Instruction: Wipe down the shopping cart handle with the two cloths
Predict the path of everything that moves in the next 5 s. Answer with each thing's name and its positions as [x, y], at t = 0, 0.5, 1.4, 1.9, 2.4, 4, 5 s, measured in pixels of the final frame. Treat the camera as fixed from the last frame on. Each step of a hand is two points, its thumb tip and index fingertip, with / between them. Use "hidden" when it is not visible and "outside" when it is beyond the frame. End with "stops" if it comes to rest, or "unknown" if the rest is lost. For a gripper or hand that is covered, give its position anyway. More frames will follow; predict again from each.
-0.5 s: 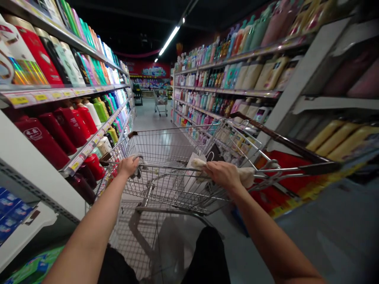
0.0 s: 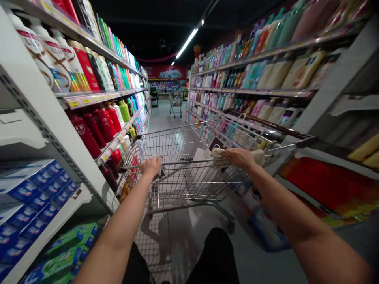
metal shopping cart: [189, 162] [182, 163] [175, 165] [178, 169] [180, 168] [174, 170] [170, 171]
grey cloth: [155, 170] [154, 162] [131, 162] [136, 183] [160, 187] [147, 195] [144, 195]
cream cloth: [237, 157] [180, 164] [196, 167] [204, 176] hidden [183, 216] [191, 212]
left hand: [160, 158]/[158, 161] [142, 149]/[144, 150] [133, 165]/[133, 166] [153, 181]/[149, 185] [169, 192]/[163, 192] [171, 194]/[162, 198] [170, 195]/[164, 194]
right hand: [221, 152]/[228, 158] [171, 164]/[176, 167] [198, 170]/[197, 174] [206, 180]/[201, 177] unknown

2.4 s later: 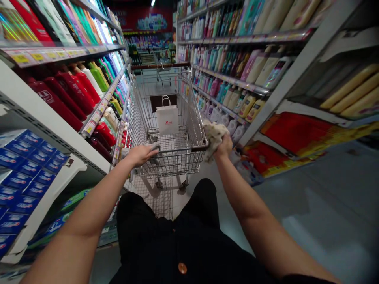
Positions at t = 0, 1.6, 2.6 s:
metal shopping cart: [166, 130] [160, 132] [156, 133]
grey cloth: [148, 149] [137, 156] [135, 157]

